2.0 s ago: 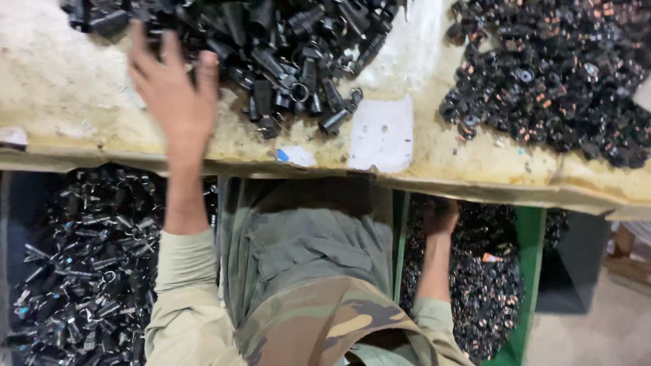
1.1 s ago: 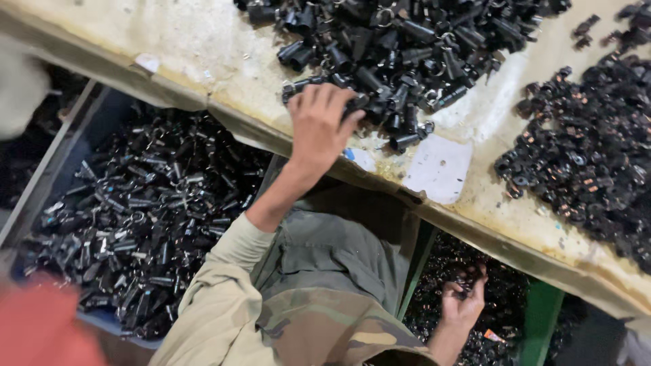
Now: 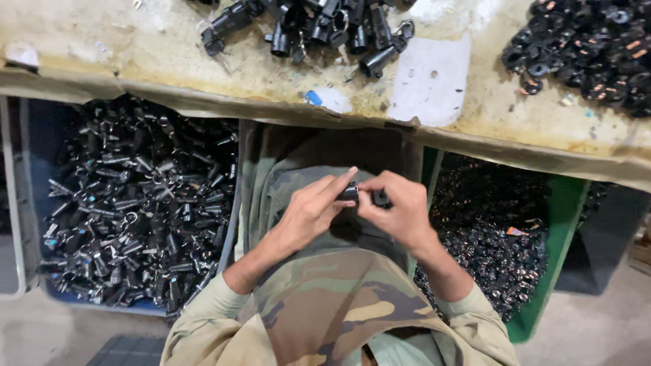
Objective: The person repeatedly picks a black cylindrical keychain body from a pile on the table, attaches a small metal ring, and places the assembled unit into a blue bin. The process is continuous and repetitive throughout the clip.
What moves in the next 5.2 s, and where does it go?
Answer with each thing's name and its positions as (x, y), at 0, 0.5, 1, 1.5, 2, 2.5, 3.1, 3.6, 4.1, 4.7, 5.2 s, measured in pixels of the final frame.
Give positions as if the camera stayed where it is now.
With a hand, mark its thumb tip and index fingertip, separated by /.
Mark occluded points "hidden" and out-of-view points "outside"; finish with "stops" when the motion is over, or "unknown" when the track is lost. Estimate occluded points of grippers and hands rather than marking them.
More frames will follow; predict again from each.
black cylindrical lock body with keys: (346, 193) (324, 194) hidden hidden hidden hidden hidden hidden hidden hidden hidden
black cylindrical lock body with keys: (230, 21) (230, 21) (230, 21) (264, 46) (354, 199) (343, 196) hidden hidden hidden hidden hidden
black cylindrical lock body with keys: hidden hidden hidden hidden hidden hidden (225, 7) (248, 62) (343, 193) (258, 166) hidden
black cylindrical lock body with keys: (281, 39) (281, 39) (281, 39) (281, 39) (281, 39) (281, 39) (281, 39) (281, 39) (281, 39) (281, 39) (254, 15)
handful of small black and metal parts: (379, 197) (364, 194) (381, 204) (394, 214) (379, 198) (378, 198) (383, 206) (389, 209) (379, 192) (384, 187) (388, 200)
left hand: (347, 206)/(355, 167) (326, 200)/(321, 187) (251, 124)/(226, 103) (280, 51)/(257, 20) (360, 216)/(371, 177) (349, 211)/(352, 169) (232, 125)/(212, 107) (272, 81)/(257, 50) (349, 209)/(351, 161) (278, 163)/(268, 147) (273, 38)/outside
right hand: (360, 194)/(362, 185) (352, 192)/(348, 185) (390, 184)/(368, 173) (404, 190)/(385, 182) (383, 189)/(377, 183) (363, 196)/(363, 189) (396, 185)/(374, 180) (395, 196)/(383, 187) (359, 194)/(361, 185) (378, 178)/(369, 168) (394, 188)/(382, 177)

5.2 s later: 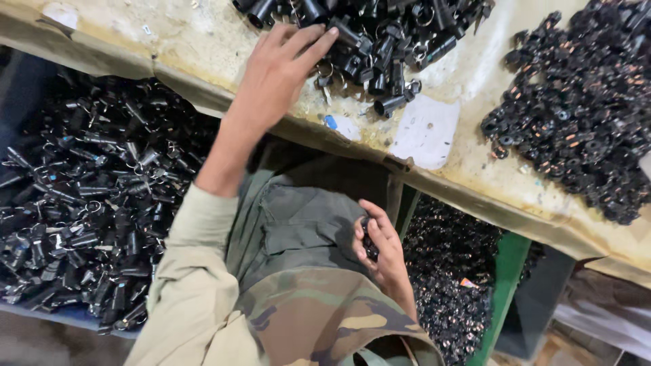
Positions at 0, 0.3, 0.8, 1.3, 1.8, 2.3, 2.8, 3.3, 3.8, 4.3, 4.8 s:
black cylindrical lock body with keys: (308, 46) (305, 106) (338, 215) (327, 232) hidden hidden hidden hidden hidden hidden hidden
black cylindrical lock body with keys: hidden hidden hidden hidden hidden (257, 5) (342, 196) (334, 217) (222, 175) hidden hidden
black cylindrical lock body with keys: hidden hidden hidden hidden hidden hidden hidden hidden hidden outside (355, 182)
handful of small black and metal parts: (367, 234) (371, 244) (370, 224) (363, 235) (370, 235) (367, 231) (354, 227) (362, 228) (381, 205) (358, 226) (368, 235)
left hand: (301, 69)/(325, 34) (321, 117)/(319, 81) (336, 234)/(350, 189) (330, 244)/(342, 207) (220, 146)/(201, 129) (272, 15)/outside (336, 209)/(353, 172) (333, 232)/(345, 188) (241, 165)/(239, 159) (296, 16)/outside (348, 191)/(366, 154)
right hand: (375, 223)/(364, 211) (375, 234)/(368, 226) (348, 223)/(357, 213) (341, 234)/(340, 227) (376, 214)/(356, 204) (378, 225)/(362, 217) (347, 233)/(353, 225) (346, 221)/(349, 213) (378, 214)/(386, 192) (371, 226)/(363, 216) (383, 235)/(365, 225)

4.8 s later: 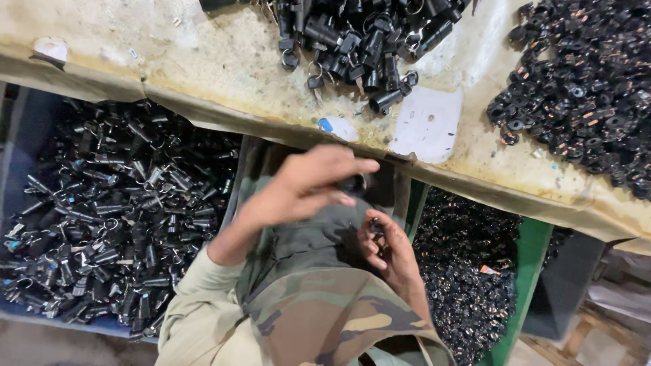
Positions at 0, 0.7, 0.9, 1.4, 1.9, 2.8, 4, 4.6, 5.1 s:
black cylindrical lock body with keys: (353, 184) (344, 223) (345, 227) hidden hidden hidden hidden hidden hidden
black cylindrical lock body with keys: hidden hidden hidden hidden (227, 5) (341, 221) hidden hidden hidden
black cylindrical lock body with keys: hidden hidden hidden hidden hidden hidden (322, 49) (354, 220) (363, 211)
handful of small black and metal parts: (377, 232) (382, 227) (380, 232) (383, 241) (375, 219) (369, 229) (389, 239) (377, 225) (381, 212)
left hand: (347, 194)/(361, 155) (346, 235)/(357, 193) (348, 245)/(356, 202) (219, 177)/(216, 165) (231, 16)/outside (342, 236)/(351, 191) (336, 62)/(319, 33) (352, 233)/(368, 195) (357, 228)/(373, 189)
right hand: (393, 231)/(373, 221) (356, 223)/(358, 214) (358, 232)/(359, 224) (392, 222)/(366, 218) (384, 211)/(370, 204) (358, 224)/(358, 216) (389, 247)/(386, 229) (365, 227)/(373, 219) (375, 213)/(379, 207)

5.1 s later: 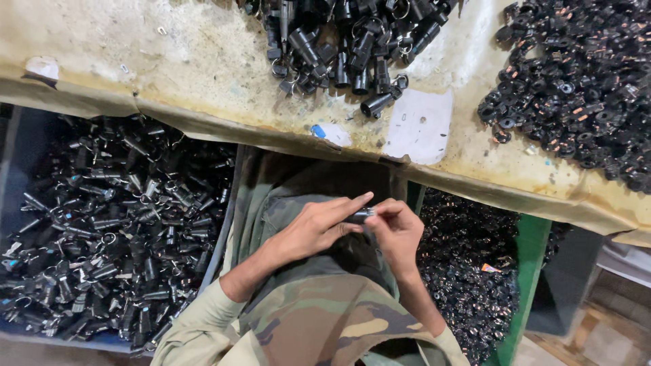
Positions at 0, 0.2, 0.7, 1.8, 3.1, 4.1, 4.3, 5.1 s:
black cylindrical lock body with keys: (360, 215) (356, 227) (332, 212) hidden hidden hidden hidden hidden
black cylindrical lock body with keys: (377, 104) (377, 104) (377, 104) (377, 104) (386, 88) (347, 231) (349, 238) hidden
handful of small black and metal parts: (378, 215) (371, 226) hidden hidden hidden hidden hidden hidden
handful of small black and metal parts: hidden hidden hidden (421, 238) (373, 225) (378, 237) (378, 240) (359, 223)
left hand: (355, 232)/(368, 192) (349, 235)/(365, 197) (322, 220)/(329, 196) outside (385, 116)/(380, 89) (343, 243)/(352, 200) (345, 251)/(357, 211) (218, 83)/(223, 51)
right hand: (372, 216)/(376, 210) (368, 227)/(368, 218) (378, 214)/(376, 209) (409, 224)/(411, 213) (380, 216)/(364, 208) (362, 229)/(364, 222) (357, 239)/(358, 234) (355, 225)/(352, 212)

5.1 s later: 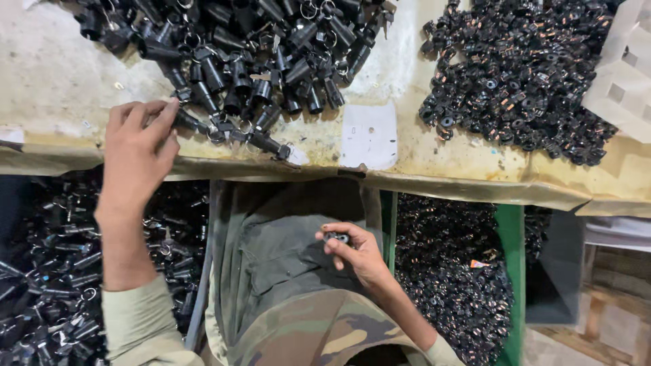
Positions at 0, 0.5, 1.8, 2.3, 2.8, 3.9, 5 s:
black cylindrical lock body with keys: (186, 119) (192, 146) hidden hidden hidden hidden hidden
black cylindrical lock body with keys: (264, 143) (264, 143) (264, 143) (281, 137) (292, 150) (315, 245) hidden
handful of small black and metal parts: (337, 239) (341, 249) (336, 248) (327, 248) (325, 239) (343, 244) (335, 234)
left hand: (177, 128)/(178, 99) (226, 156)/(193, 138) (197, 203)/(180, 200) (277, 152)/(293, 126) (301, 171)/(302, 138) (321, 256)/(327, 217) (291, 132)/(286, 104)
right hand: (333, 242)/(329, 230) (344, 247)/(335, 245) (331, 230)/(320, 225) (326, 252)/(318, 236) (328, 241)/(319, 232) (327, 245)/(327, 244) (331, 235)/(324, 222)

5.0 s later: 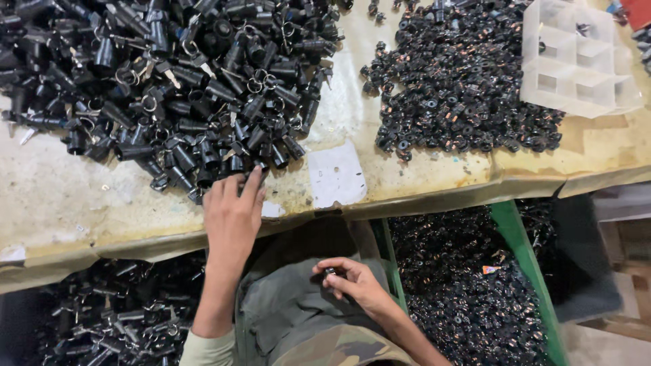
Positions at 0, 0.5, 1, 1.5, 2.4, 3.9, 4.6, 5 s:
black cylindrical lock body with keys: (249, 179) (245, 183) (316, 270) (313, 283) hidden hidden hidden hidden
black cylindrical lock body with keys: hidden hidden hidden hidden (229, 169) (306, 272) (302, 286) hidden
handful of small black and metal parts: (332, 273) (327, 287) (339, 266) (341, 279) (319, 281) (333, 271) (327, 282) hidden
left hand: (265, 189)/(255, 166) (258, 199)/(244, 179) (320, 285)/(318, 251) (313, 295)/(317, 262) (255, 182)/(238, 169) (308, 290)/(309, 253) (305, 297)/(304, 268) unknown
right hand: (327, 276)/(319, 265) (327, 285)/(324, 279) (326, 267)/(331, 264) (325, 284)/(322, 281) (325, 276)/(312, 273) (318, 275)/(321, 268) (314, 286)/(312, 283) (419, 268)/(458, 262)

